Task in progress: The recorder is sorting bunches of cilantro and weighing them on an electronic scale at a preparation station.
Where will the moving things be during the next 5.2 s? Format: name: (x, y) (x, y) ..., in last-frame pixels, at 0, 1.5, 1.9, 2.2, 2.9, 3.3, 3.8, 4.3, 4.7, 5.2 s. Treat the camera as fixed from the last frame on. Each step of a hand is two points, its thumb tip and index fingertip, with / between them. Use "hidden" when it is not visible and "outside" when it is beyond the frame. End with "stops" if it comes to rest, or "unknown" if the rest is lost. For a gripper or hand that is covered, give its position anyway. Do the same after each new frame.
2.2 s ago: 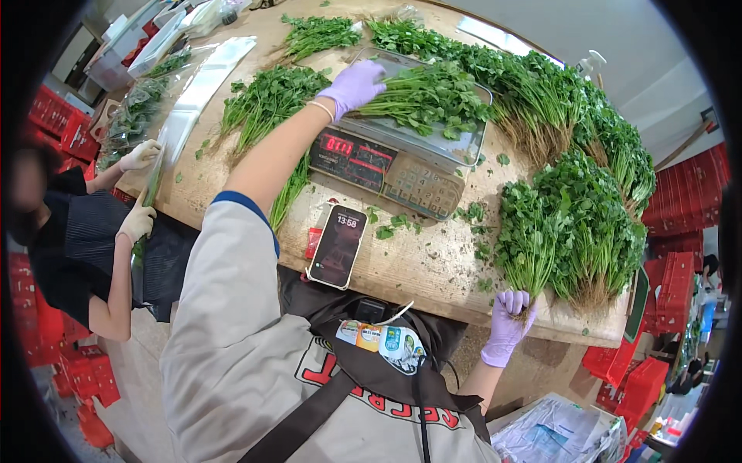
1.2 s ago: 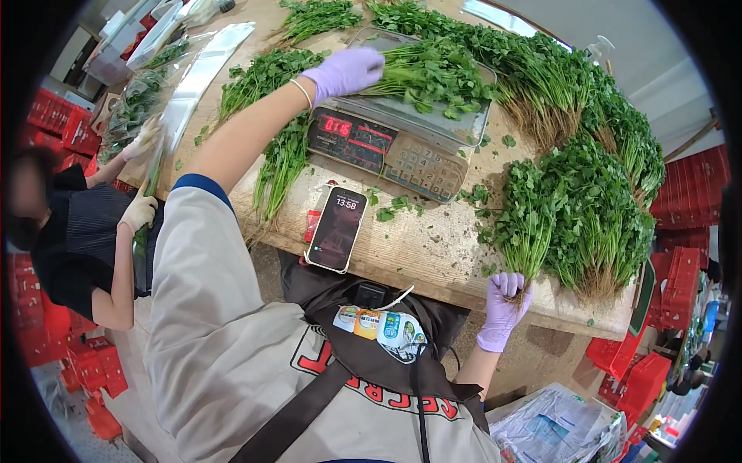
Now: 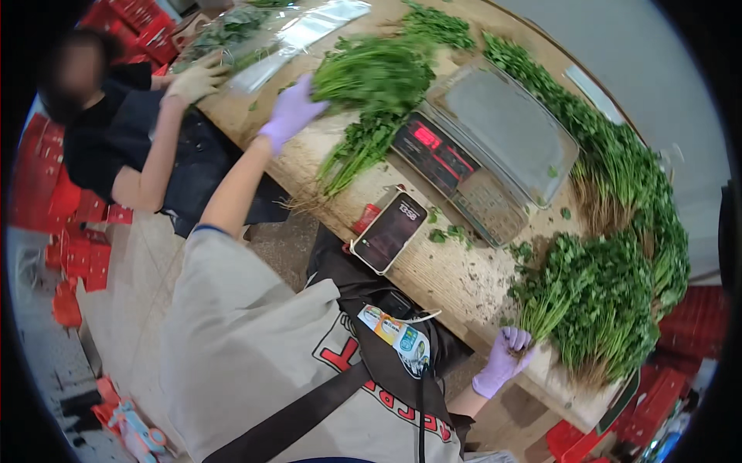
cilantro bunch: (362, 76) (275, 63) (275, 63) (275, 63) (275, 63) (275, 63) hidden hidden hidden hidden
cilantro bunch: (550, 289) (574, 308) (547, 289) (540, 291) (560, 287) (559, 297) (555, 288) (547, 290) (540, 296) (592, 163)
cilantro bunch: hidden (588, 151) (537, 136) (537, 136) (537, 136) (537, 136) (519, 129) (326, 104) (389, 127) (389, 127)
left hand: (327, 102)/(314, 79) (520, 131)/(532, 111) (518, 179)/(526, 175) (508, 307)/(492, 293) (535, 164)/(538, 155) (486, 76)/(492, 74) (467, 123)/(468, 110) (286, 154)/(272, 123) (503, 304)/(508, 315) (544, 167)/(549, 133)
right hand: (539, 344)/(525, 349) (535, 349)/(527, 341) (508, 316)/(494, 312) (492, 309)/(483, 298) (538, 341)/(531, 338) (536, 343)/(529, 340) (529, 331)/(521, 328) (522, 335)/(517, 324) (503, 326)/(499, 319) (532, 335)/(542, 333)

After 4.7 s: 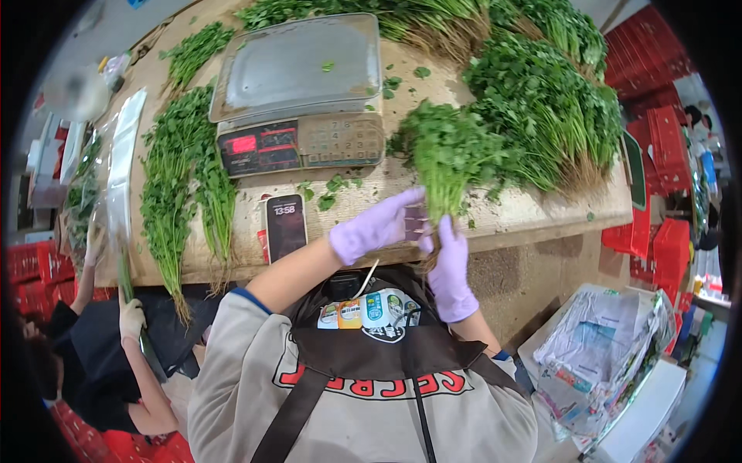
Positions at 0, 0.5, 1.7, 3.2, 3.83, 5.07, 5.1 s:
cilantro bunch: (446, 162) (340, 18) (164, 210) stops
cilantro bunch: hidden hidden (462, 167) (424, 164) (403, 173) (413, 134) (410, 128)
left hand: (421, 201)/(439, 203) (329, 66)/(312, 35) (415, 180)/(410, 173) (283, 201)/(277, 186) (410, 218)/(418, 217) (412, 171)/(429, 181) (411, 166)/(428, 179)
right hand: (444, 215)/(437, 211) (483, 194)/(493, 183) (428, 214)/(428, 200) (391, 215)/(394, 215) (549, 152)/(561, 156) (456, 188)/(449, 188) (462, 188)/(455, 188)

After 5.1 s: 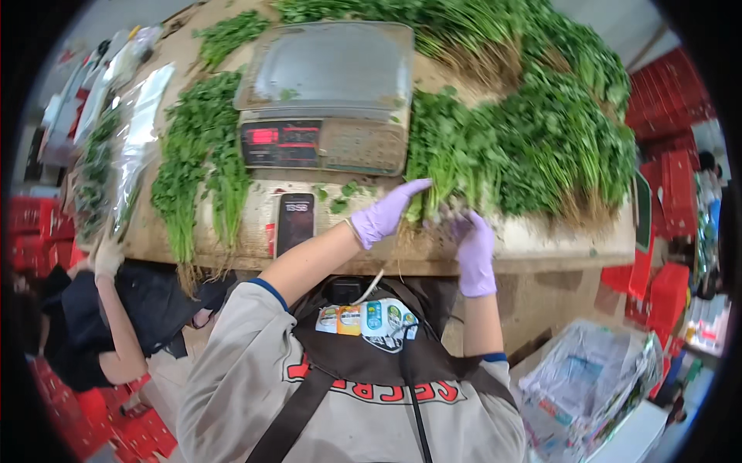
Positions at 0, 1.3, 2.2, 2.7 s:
cilantro bunch: (431, 145) (329, 59) (171, 139) (185, 183)
cilantro bunch: (475, 156) (500, 164) (499, 167) (454, 163)
left hand: (427, 182)/(442, 197) (255, 41)/(246, 26) (162, 192)/(148, 181) (413, 199)/(433, 205)
right hand: (473, 210)/(466, 210) (495, 220)/(490, 215) (480, 217)/(484, 212) (452, 214)/(442, 226)

